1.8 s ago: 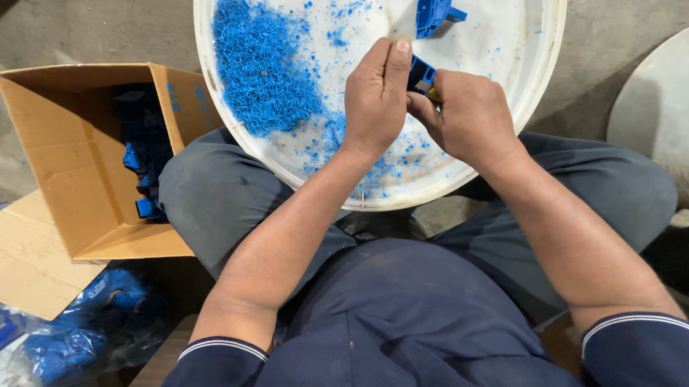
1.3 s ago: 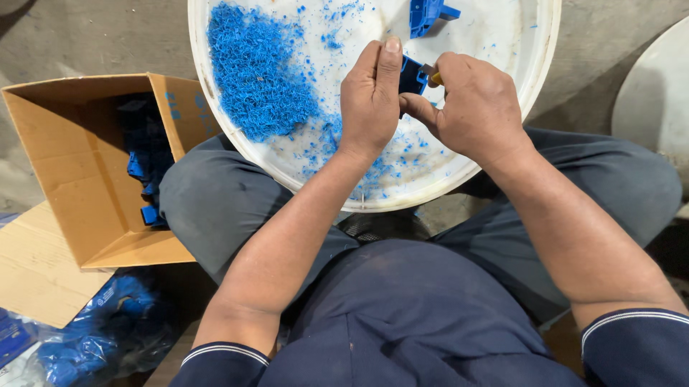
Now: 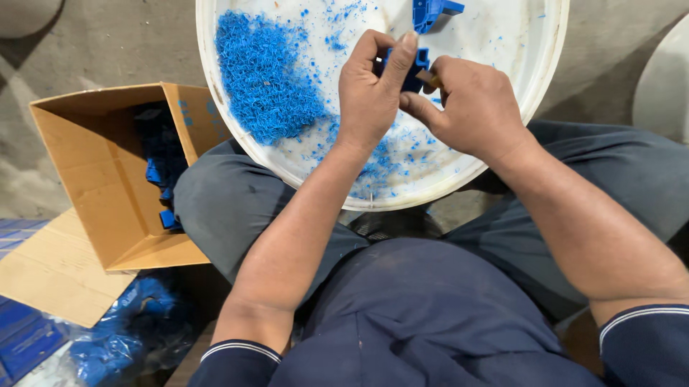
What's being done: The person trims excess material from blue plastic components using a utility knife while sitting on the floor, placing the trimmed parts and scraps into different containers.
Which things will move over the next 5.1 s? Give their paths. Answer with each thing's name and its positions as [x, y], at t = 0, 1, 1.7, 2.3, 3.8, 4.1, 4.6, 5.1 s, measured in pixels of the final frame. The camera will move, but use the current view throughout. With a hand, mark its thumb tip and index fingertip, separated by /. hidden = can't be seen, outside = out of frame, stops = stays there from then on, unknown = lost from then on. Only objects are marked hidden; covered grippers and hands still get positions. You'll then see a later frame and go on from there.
blue plastic housing: [411, 69] [409, 60] [410, 75] [406, 88] [406, 79] [406, 81] [408, 74] [396, 64]
yellow utility knife: [431, 80] [437, 78] [443, 71] [434, 75] [430, 81] [427, 81] [426, 89] [437, 86]
left hand: [407, 43]/[405, 61] [399, 72]/[404, 53] [398, 39]/[405, 61] [402, 41]/[403, 70] [402, 31]/[406, 58] [400, 33]/[408, 55] [399, 27]/[409, 52] [368, 28]/[380, 23]
right hand: [398, 105]/[436, 90] [403, 96]/[445, 93] [401, 108]/[434, 78] [393, 137]/[431, 79] [388, 130]/[431, 87] [393, 138]/[436, 91] [389, 128]/[437, 100] [399, 105]/[437, 102]

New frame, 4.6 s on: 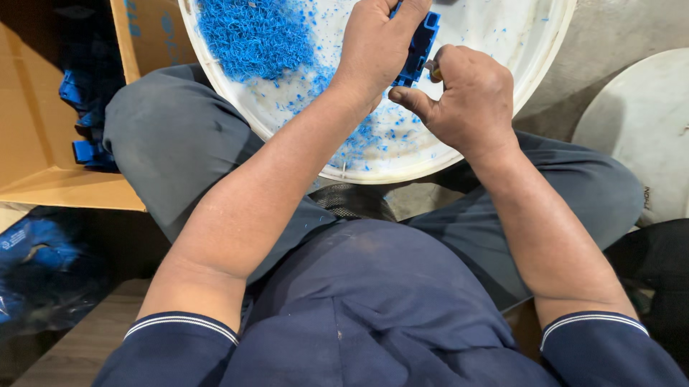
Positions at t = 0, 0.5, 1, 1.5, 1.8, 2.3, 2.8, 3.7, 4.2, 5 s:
blue plastic housing: [419, 48] [410, 34] [411, 38] [410, 36] [414, 46] [420, 66] [416, 62] [408, 86] [413, 66] [402, 38]
yellow utility knife: [434, 69] [448, 67] [440, 64] [435, 78] [456, 39] [449, 43] [436, 70] [453, 70] [434, 68] [455, 80]
left hand: outside/[424, 25] outside outside outside outside/[413, 11] [439, 13]/[426, 37] [435, 4]/[422, 32] [448, 47]/[424, 65] [437, 16]/[422, 37] outside/[396, 10]
right hand: [388, 102]/[440, 84] [408, 78]/[439, 86] [406, 69]/[441, 82] [409, 73]/[428, 86] [468, 39]/[457, 48] [457, 39]/[463, 48] [427, 80]/[439, 83] [432, 73]/[463, 61] [429, 75]/[440, 78] [411, 104]/[436, 41]

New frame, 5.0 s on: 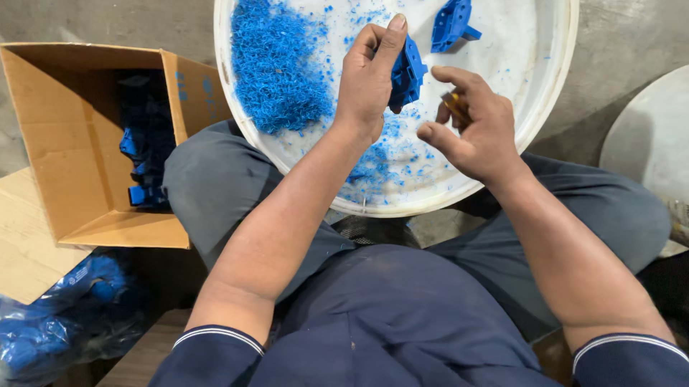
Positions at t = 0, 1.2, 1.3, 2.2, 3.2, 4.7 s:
blue plastic housing: [405, 73] [417, 82] stops
yellow utility knife: [455, 106] [446, 89] [447, 88] [447, 90] [456, 86] [449, 110]
left hand: [397, 22]/[398, 50] [423, 35]/[408, 60] [422, 36]/[407, 61] [425, 39]/[408, 62] [429, 38]/[405, 63] [428, 35]/[417, 63]
right hand: [415, 129]/[436, 74] [407, 116]/[443, 93] [407, 116]/[442, 90] [408, 116]/[443, 93] [411, 114]/[446, 88] [412, 121]/[452, 107]

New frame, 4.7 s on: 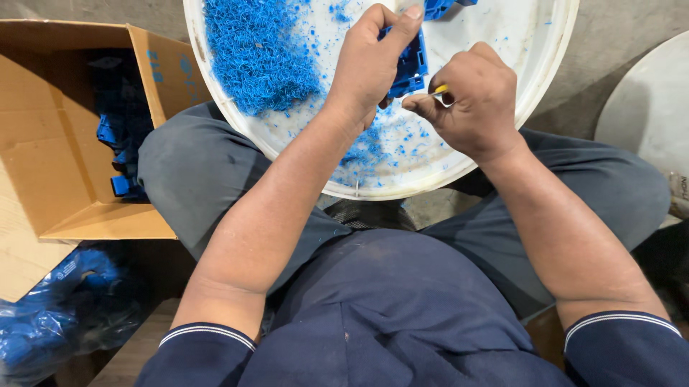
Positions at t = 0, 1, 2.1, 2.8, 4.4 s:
blue plastic housing: [407, 61] [413, 64] [476, 41] [398, 16] [366, 12]
yellow utility knife: [440, 90] [464, 79] hidden [441, 79] [399, 63]
left hand: [416, 7]/[406, 39] [407, 18]/[406, 43] [490, 76]/[470, 52] outside outside
right hand: [401, 103]/[444, 87] [447, 53]/[438, 52] [489, 90]/[492, 72] [433, 77]/[421, 40] [421, 93]/[408, 57]

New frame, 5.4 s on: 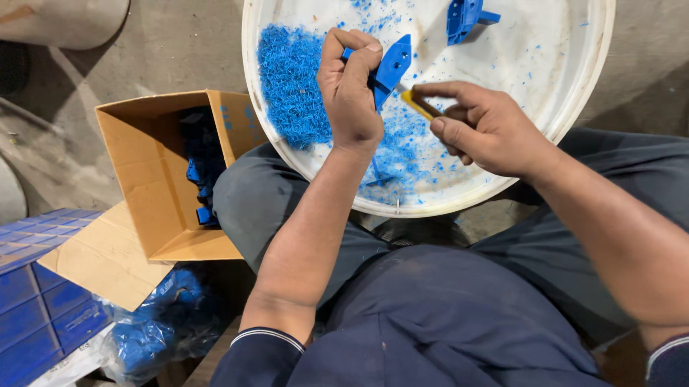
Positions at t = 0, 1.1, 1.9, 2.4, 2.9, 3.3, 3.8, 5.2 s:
blue plastic housing: [390, 69] [392, 69] [396, 65] [399, 65] [403, 60] [403, 57] [401, 64] [396, 72]
yellow utility knife: [421, 106] [436, 97] [433, 97] [433, 106] [439, 78] [436, 82] [431, 100] [433, 99]
left hand: [372, 52]/[368, 55] [374, 46]/[370, 55] [379, 43]/[373, 60] [383, 43]/[376, 51] [388, 39]/[390, 39] [386, 33]/[388, 44] [389, 42]/[385, 55] [383, 46]/[377, 59]
right hand: [438, 124]/[422, 88] [444, 111]/[429, 77] [435, 113]/[418, 83] [440, 121]/[429, 89] [452, 100]/[445, 63] [449, 102]/[439, 71] [436, 116]/[424, 89] [446, 123]/[432, 91]

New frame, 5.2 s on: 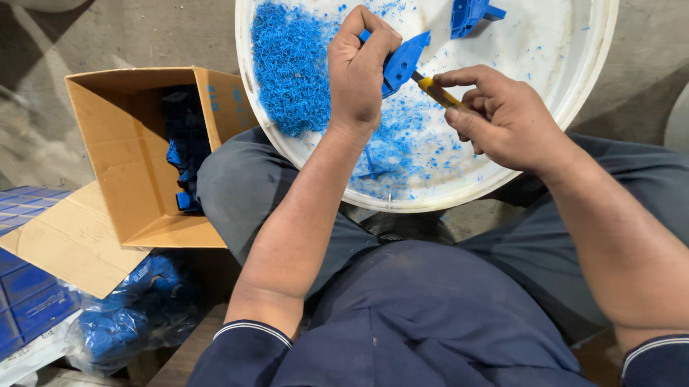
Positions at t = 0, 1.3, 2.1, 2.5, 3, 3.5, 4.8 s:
blue plastic housing: [402, 61] [423, 40] [411, 83] stops
yellow utility knife: [438, 92] [459, 18] [439, 101] stops
left hand: [390, 32]/[384, 47] [424, 61]/[420, 20] [429, 134]/[434, 65] [429, 130]/[437, 68] [434, 129]/[438, 70] [433, 131]/[436, 72] [439, 125]/[438, 71]
right hand: [450, 118]/[437, 84] [440, 47]/[441, 34] [441, 112]/[449, 92] stops

